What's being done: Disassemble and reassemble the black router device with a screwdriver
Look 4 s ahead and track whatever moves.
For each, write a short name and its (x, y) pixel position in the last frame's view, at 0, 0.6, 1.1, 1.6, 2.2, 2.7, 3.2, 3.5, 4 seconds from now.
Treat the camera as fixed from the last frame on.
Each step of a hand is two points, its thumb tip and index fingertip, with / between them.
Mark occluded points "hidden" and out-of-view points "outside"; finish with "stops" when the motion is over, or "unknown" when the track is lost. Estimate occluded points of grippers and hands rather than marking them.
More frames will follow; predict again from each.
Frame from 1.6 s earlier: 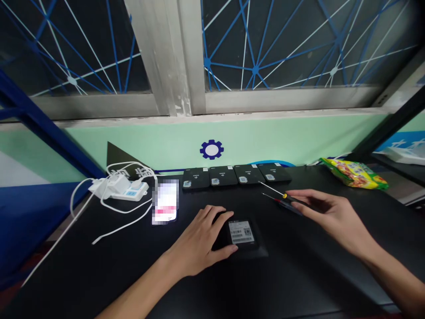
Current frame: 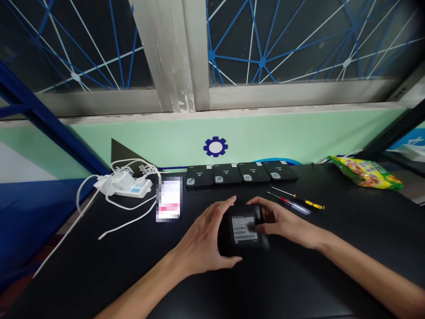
black router with white label: (244, 229) (238, 212) (238, 208) (237, 207) (238, 207) (239, 208) (240, 209) (241, 210) (246, 211)
left hand: (238, 261)/(236, 199) (224, 206)/(227, 198) (223, 202)/(227, 195) (220, 200)/(228, 196) (221, 199)/(229, 194) (221, 199)/(230, 195) (222, 200)/(228, 197) (222, 203)/(229, 200) (236, 240)/(229, 191)
right hand: (253, 228)/(246, 209) (252, 209)/(245, 202) (257, 202)/(246, 194) (257, 201)/(247, 193) (257, 200)/(246, 195) (258, 199)/(247, 195) stops

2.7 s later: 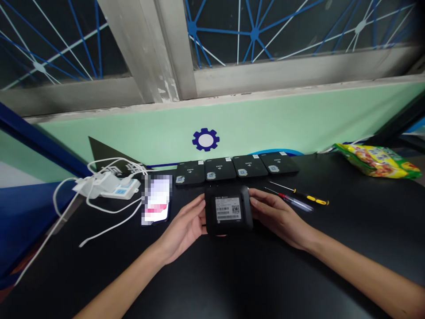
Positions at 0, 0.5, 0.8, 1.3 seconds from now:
left hand: (208, 201)/(218, 196) (208, 202)/(217, 197) (210, 205)/(218, 200) (223, 249)/(219, 190)

